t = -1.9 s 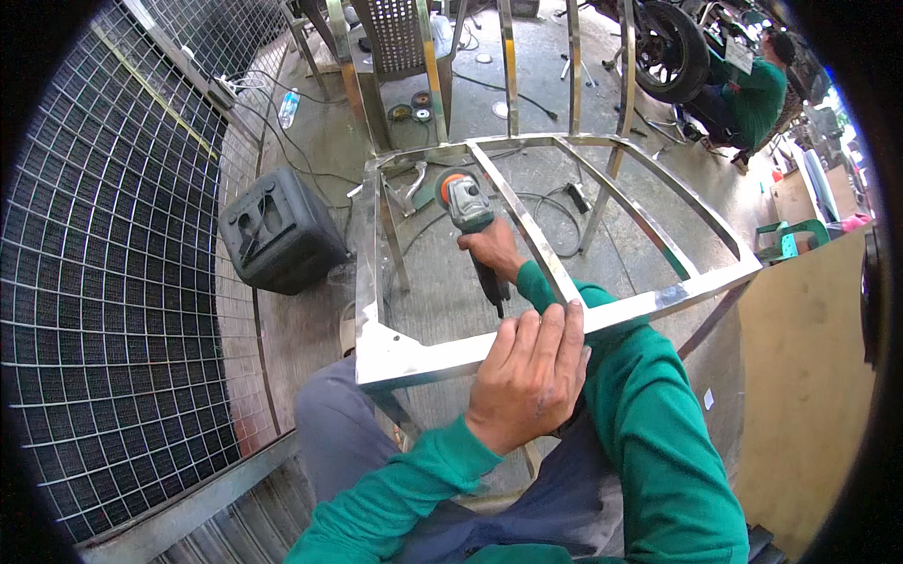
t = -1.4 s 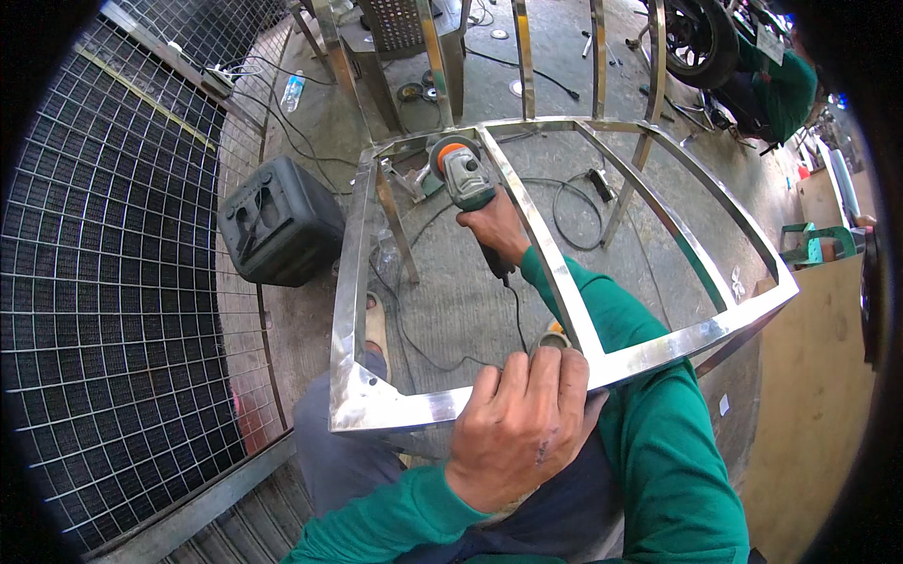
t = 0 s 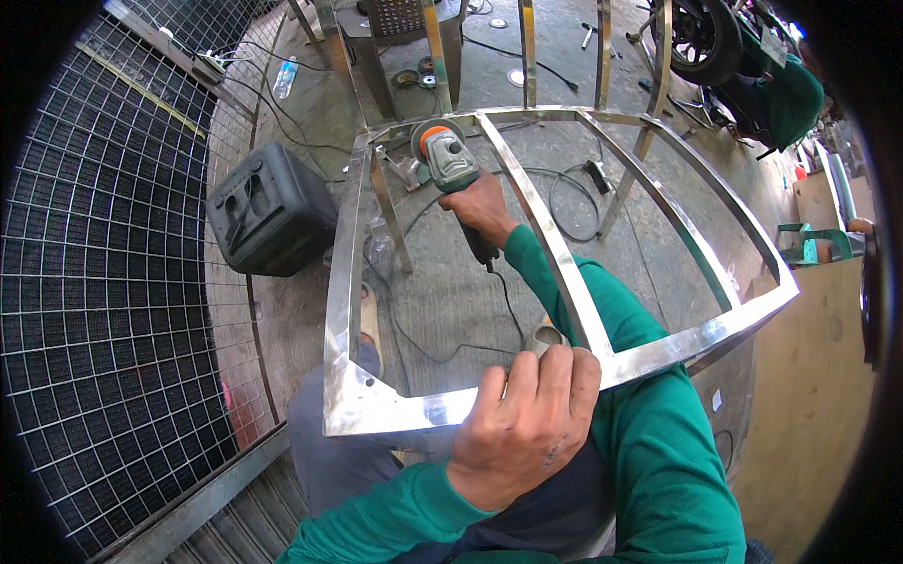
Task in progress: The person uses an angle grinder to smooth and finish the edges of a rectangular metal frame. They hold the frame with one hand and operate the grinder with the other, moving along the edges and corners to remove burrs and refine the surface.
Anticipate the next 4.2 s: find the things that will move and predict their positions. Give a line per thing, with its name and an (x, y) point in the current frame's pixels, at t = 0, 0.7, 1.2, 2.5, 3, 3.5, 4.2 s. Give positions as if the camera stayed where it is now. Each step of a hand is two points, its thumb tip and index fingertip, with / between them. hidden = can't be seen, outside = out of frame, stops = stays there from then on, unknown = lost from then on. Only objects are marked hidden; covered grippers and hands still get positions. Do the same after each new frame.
teal angle grinder with orange disc: (460, 186) (465, 181) (460, 186) (455, 189) (456, 190) (460, 190) (543, 209)
stainless steel chair frame: (539, 204) (533, 203) (538, 208) (532, 204) (529, 205) (535, 209) (567, 213)
right hand: (445, 198)/(457, 183) (444, 193)/(454, 183) (444, 200)/(455, 186) (435, 203)/(446, 190) (437, 202)/(447, 194) (442, 204)/(452, 197) (531, 216)/(543, 206)

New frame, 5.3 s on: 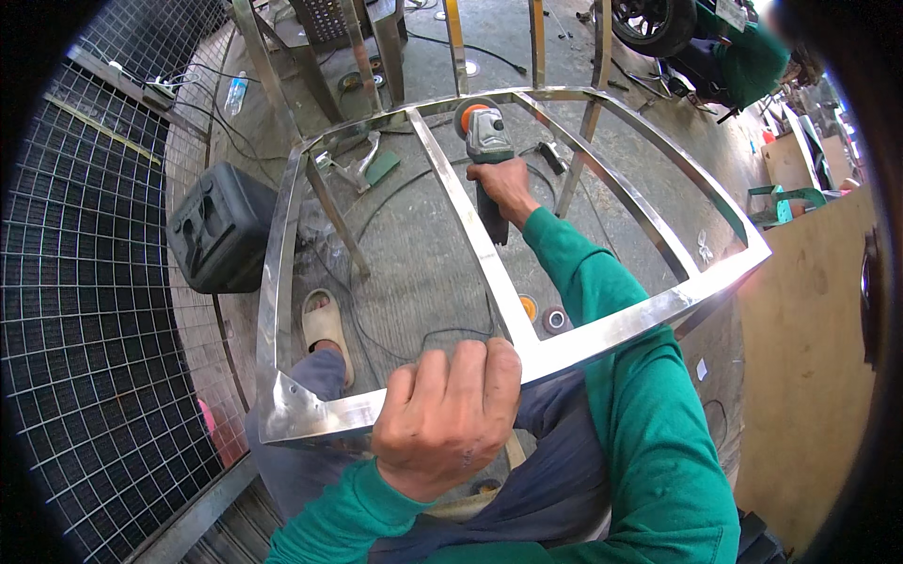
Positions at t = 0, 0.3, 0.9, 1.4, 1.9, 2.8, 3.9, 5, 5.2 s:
teal angle grinder with orange disc: (490, 165) (489, 164) (478, 169) (475, 165) (485, 164) (535, 193) (567, 149) (559, 147) (565, 154)
stainless steel chair frame: (480, 197) (479, 197) (478, 196) (475, 196) (478, 193) (513, 194) stops
right hand: (470, 173)/(481, 171) (466, 172)/(477, 172) (454, 178)/(462, 177) (453, 174)/(460, 172) (461, 170)/(469, 169) (516, 192)/(528, 191) (546, 140)/(554, 150) (543, 147)/(550, 147) (547, 147)/(561, 152)

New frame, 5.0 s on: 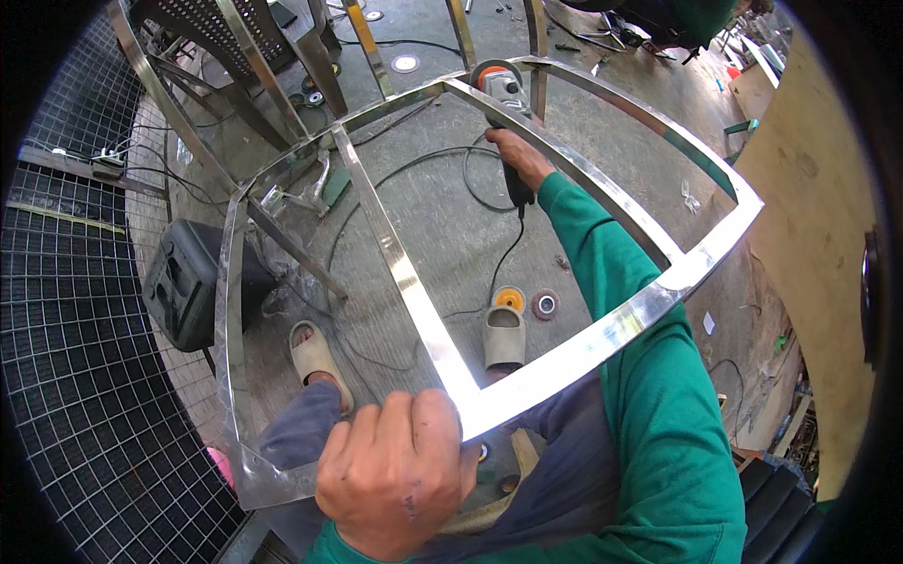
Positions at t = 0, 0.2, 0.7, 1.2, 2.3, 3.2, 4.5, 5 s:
teal angle grinder with orange disc: (509, 127) (518, 133) (515, 129) (516, 127) (519, 199) (642, 372) (696, 393) (667, 382)
stainless steel chair frame: (436, 204) (435, 201) (436, 201) (437, 201) (454, 166) (412, 139) (453, 201) (458, 219)
right hand: (492, 130)/(501, 129) (497, 130)/(514, 131) (487, 130)/(514, 128) (490, 130)/(505, 131) (493, 186)/(505, 187) (645, 360)/(641, 349) (742, 374)/(714, 345) (706, 359)/(672, 341)

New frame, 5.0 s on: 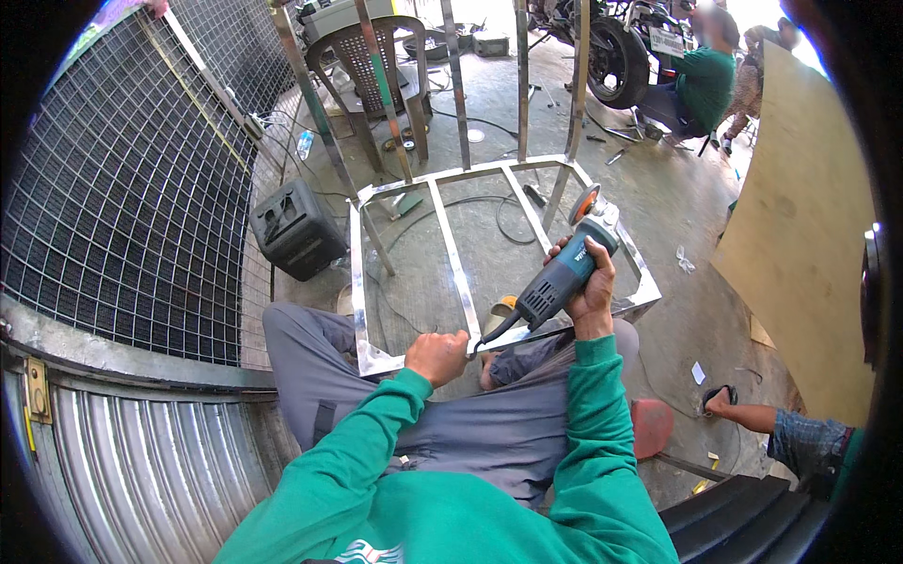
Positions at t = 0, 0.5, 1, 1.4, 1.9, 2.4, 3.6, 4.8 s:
teal angle grinder with orange disc: (571, 264) (571, 276) (555, 249) (547, 205) (555, 191) (562, 185) stops
left hand: (460, 350)/(455, 346) (465, 350)/(463, 346) (462, 344)/(462, 321) (525, 221)/(519, 233) (550, 199)/(564, 216) (562, 190)/(580, 206) stops
right hand: (591, 240)/(570, 236) (589, 250)/(569, 250) (561, 227)/(547, 233) (543, 187)/(539, 192) (546, 176)/(547, 185) stops

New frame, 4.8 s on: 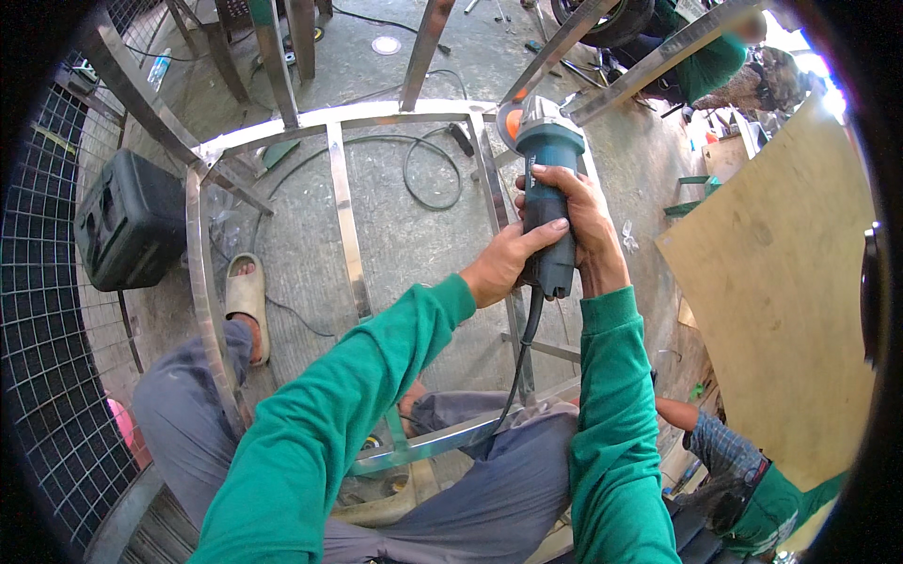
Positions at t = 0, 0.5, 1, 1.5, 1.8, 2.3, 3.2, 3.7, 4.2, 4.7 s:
teal angle grinder with orange disc: (547, 193) (540, 196) (547, 204) (543, 195) (533, 196) (473, 213) (449, 194) stops
left hand: (559, 218)/(567, 226) (557, 222)/(564, 228) (566, 231)/(569, 241) (559, 217)/(562, 240) (551, 215)/(554, 229) (494, 240)/(505, 254) (466, 234)/(478, 236) stops
right hand: (538, 169)/(530, 176) (532, 170)/(524, 181) (539, 181)/(531, 186) (536, 169)/(526, 179) (522, 173)/(517, 181) (454, 199)/(458, 199) (426, 182)/(429, 182) stops

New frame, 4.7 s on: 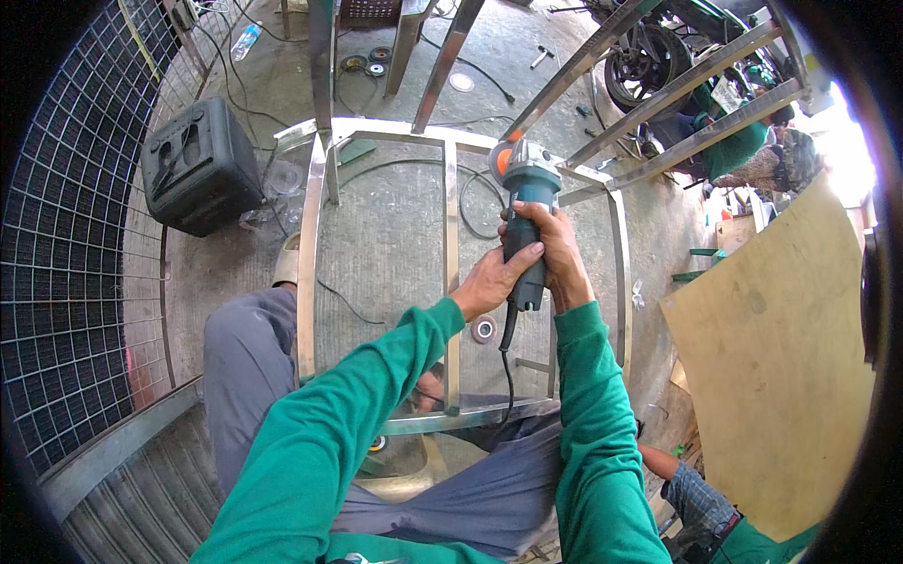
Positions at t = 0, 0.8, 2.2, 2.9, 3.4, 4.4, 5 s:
teal angle grinder with orange disc: (528, 219) (524, 218) (452, 198) (449, 197) (452, 197) stops
left hand: (537, 246)/(536, 257) (535, 245)/(533, 260) (467, 222)/(482, 244) (463, 216)/(478, 248) (468, 217)/(482, 243) stops
right hand: (519, 204)/(515, 209) (515, 205)/(513, 209) (438, 183)/(439, 191) (443, 181)/(441, 189) stops

